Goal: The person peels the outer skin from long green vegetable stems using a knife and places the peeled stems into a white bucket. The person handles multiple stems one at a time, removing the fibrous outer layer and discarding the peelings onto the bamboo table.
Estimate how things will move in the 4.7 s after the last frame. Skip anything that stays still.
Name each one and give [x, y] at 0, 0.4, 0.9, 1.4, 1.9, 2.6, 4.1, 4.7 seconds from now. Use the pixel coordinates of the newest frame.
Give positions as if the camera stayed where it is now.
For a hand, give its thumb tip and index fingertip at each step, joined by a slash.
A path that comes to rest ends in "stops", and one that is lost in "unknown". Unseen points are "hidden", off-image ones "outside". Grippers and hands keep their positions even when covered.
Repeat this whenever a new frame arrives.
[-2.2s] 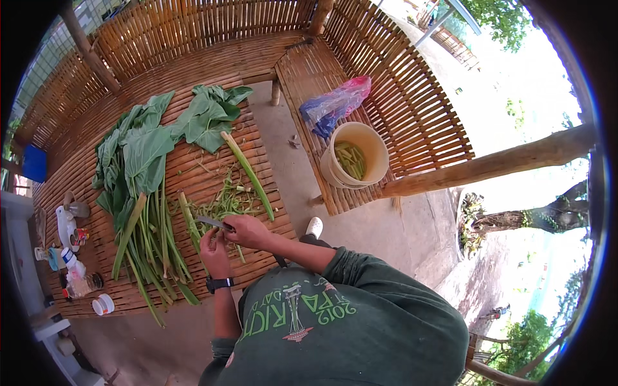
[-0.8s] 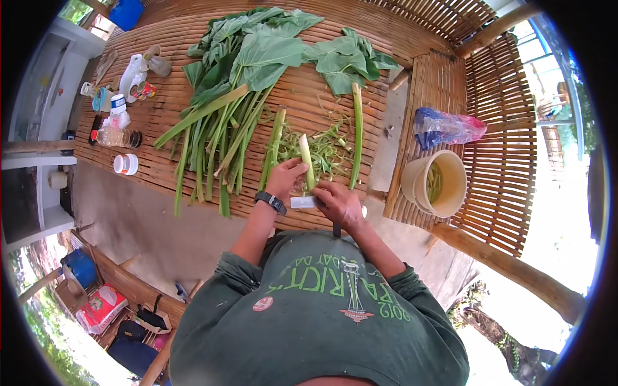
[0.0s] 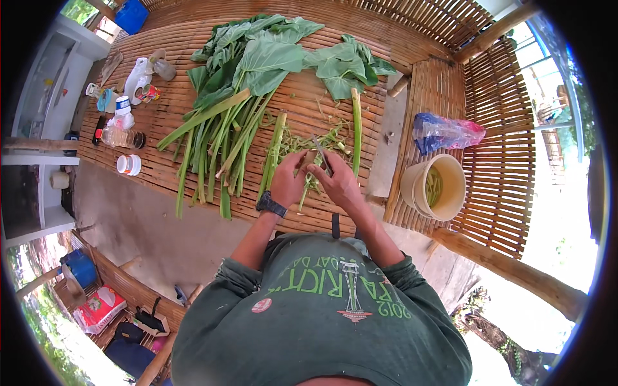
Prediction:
kitchen knife: [322, 156] [309, 166] [318, 164] [322, 164] [332, 162] [327, 156] [303, 161] [288, 187]
short pale green stem piece: [306, 161] [297, 168] [307, 169] [283, 154] [252, 151] [294, 154] [287, 153] [286, 163]
left hand: [310, 166]/[307, 152] [306, 167]/[300, 161] [306, 173]/[303, 161] [271, 154]/[268, 143] [228, 143]/[238, 139] [269, 153]/[275, 152] [280, 149]/[292, 149] [278, 152]/[289, 151]
right hand: [314, 167]/[321, 153] [318, 179]/[321, 168] [318, 162]/[314, 159] [325, 166]/[323, 163] [329, 168]/[336, 166] [314, 169]/[315, 161] [306, 180]/[306, 163] [299, 202]/[296, 176]

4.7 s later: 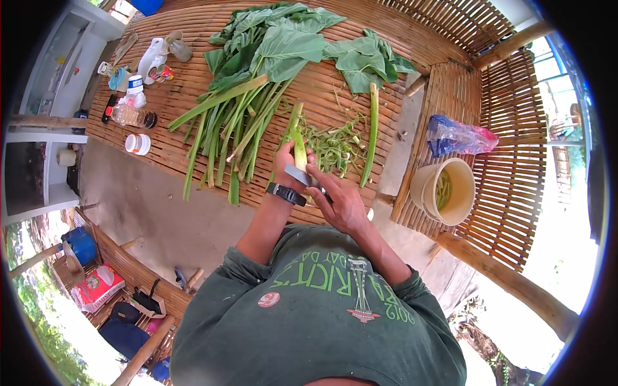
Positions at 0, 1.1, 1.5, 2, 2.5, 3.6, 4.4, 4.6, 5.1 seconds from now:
kitchen knife: [301, 177] [318, 158] [301, 176] [385, 126] [305, 175] [382, 125] [300, 173] [310, 161] [383, 125]
right hand: [312, 192]/[311, 166] [329, 174]/[330, 150] [313, 191]/[309, 165] [382, 141]/[381, 128] [317, 189]/[318, 160] [382, 140]/[384, 127] [316, 189]/[311, 167] [324, 175]/[318, 157] [381, 138]/[382, 124]

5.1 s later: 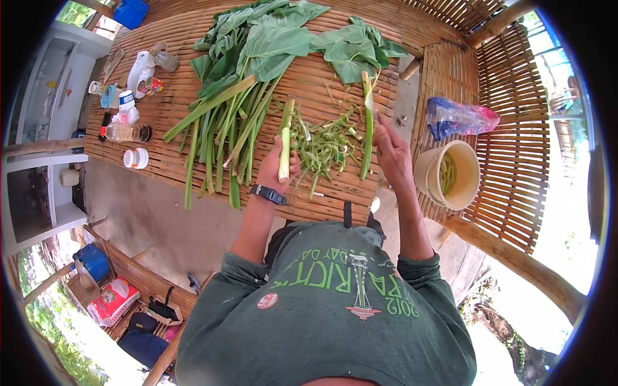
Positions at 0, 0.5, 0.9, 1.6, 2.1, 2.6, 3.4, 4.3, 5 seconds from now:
kitchen knife: [376, 115] [293, 176] [301, 163] [314, 156] [325, 143] [369, 139] [293, 145] [355, 120] [349, 132]
short pale green stem piece: [285, 154] [292, 146] [292, 147] [292, 153] [296, 153] [265, 130] [288, 124] [274, 131] [284, 137]
left hand: [276, 138]/[293, 140] [280, 132]/[299, 134] [280, 131]/[299, 132] [284, 136]/[297, 139] [290, 135]/[295, 132] [263, 131]/[256, 120] [296, 143]/[284, 128] [260, 138]/[251, 128] [285, 144]/[270, 136]
right hand: [375, 129]/[375, 115] [309, 190]/[304, 161] [316, 174]/[311, 153] [325, 169]/[328, 144] [310, 161]/[311, 152] [357, 149]/[361, 138] [305, 161]/[301, 138] [359, 128]/[351, 133] [351, 142]/[353, 126]

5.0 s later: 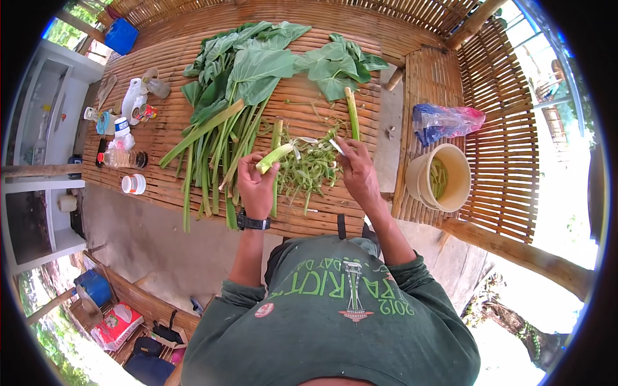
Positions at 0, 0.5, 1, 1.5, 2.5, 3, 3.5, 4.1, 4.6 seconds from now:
kitchen knife: [337, 148] [338, 157] [384, 167] [430, 169] [451, 189] [446, 195] [463, 196] [459, 196] [457, 192]
short pale green stem piece: [275, 157] [315, 172] [366, 179] [410, 181] [441, 174] [439, 180] [453, 177] [466, 183] [461, 180]
split half of green stem: hidden hidden hidden hidden hidden hidden [435, 167] [461, 171] [465, 179]
left hand: [277, 164]/[262, 157] [318, 188]/[308, 184] [369, 194]/[360, 178] [411, 189]/[406, 176] [439, 185]/[435, 172] [435, 188]/[435, 176] [433, 180]/[433, 168] [454, 180]/[448, 172] [459, 185]/[456, 177]
right hand: [339, 157]/[339, 141] [327, 165]/[321, 176] [373, 178]/[366, 179] [422, 177]/[410, 177] [445, 201]/[440, 195] [444, 203]/[439, 200] [460, 205]/[458, 205] [460, 200]/[462, 203] [457, 196]/[458, 197]

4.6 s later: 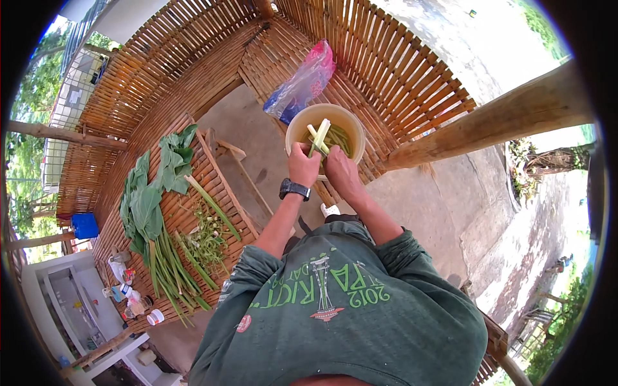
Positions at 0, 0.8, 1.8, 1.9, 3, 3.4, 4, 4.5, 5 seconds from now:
kitchen knife: [326, 154] [351, 141] [207, 235] [205, 240] [182, 292] [175, 277] [181, 226] [181, 289] [172, 268]
short pale green stem piece: [320, 141] [337, 140] [203, 212] [200, 215] [178, 266] [176, 263] [183, 269] [184, 262] [183, 262]
left hand: [315, 150]/[307, 147] [325, 143]/[320, 136] [193, 206]/[199, 200] [191, 211]/[197, 204] [171, 263]/[174, 257] [170, 261]/[172, 253] [177, 269]/[180, 258] [178, 261]/[179, 253] [177, 262]/[178, 250]
right hand: [330, 158]/[334, 157] [347, 150]/[352, 155] [221, 241]/[209, 222] [218, 245]/[207, 227] [189, 294]/[178, 283] [181, 280]/[174, 270] [184, 232]/[184, 219] [191, 289]/[175, 278] [179, 270]/[171, 261]

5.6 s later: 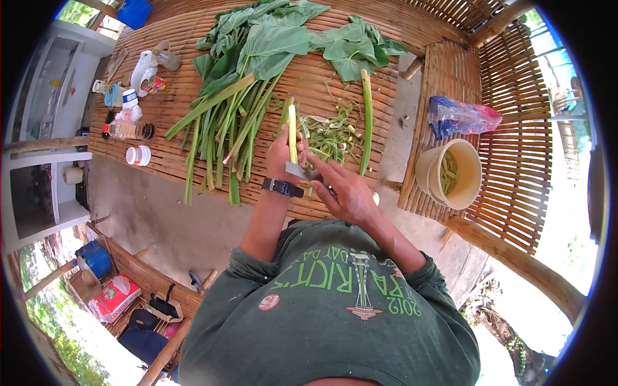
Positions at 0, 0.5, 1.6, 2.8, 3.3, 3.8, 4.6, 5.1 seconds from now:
kitchen knife: [299, 171] [298, 166] [298, 169] [336, 166] [379, 156] [460, 186] [423, 166] [385, 149]
short pale green stem piece: [293, 134] [295, 132] [299, 137] [284, 156] [350, 151] [466, 175] hidden hidden
long green stem: [368, 122] [368, 122] [368, 122] [368, 122] [368, 122] [368, 122] [371, 109] [360, 113]
left hand: [282, 124]/[300, 127] [285, 122]/[302, 123] [293, 128]/[308, 125] [278, 148]/[289, 147] [352, 163]/[348, 151] [457, 182]/[455, 175] [361, 136]/[352, 125] [338, 141]/[331, 129]
right hand: [316, 183]/[313, 152] [313, 180]/[305, 159] [314, 181]/[307, 157] [333, 168]/[338, 163] [383, 171]/[383, 163] [463, 194]/[455, 191] [435, 210]/[428, 217] [390, 162]/[387, 152]

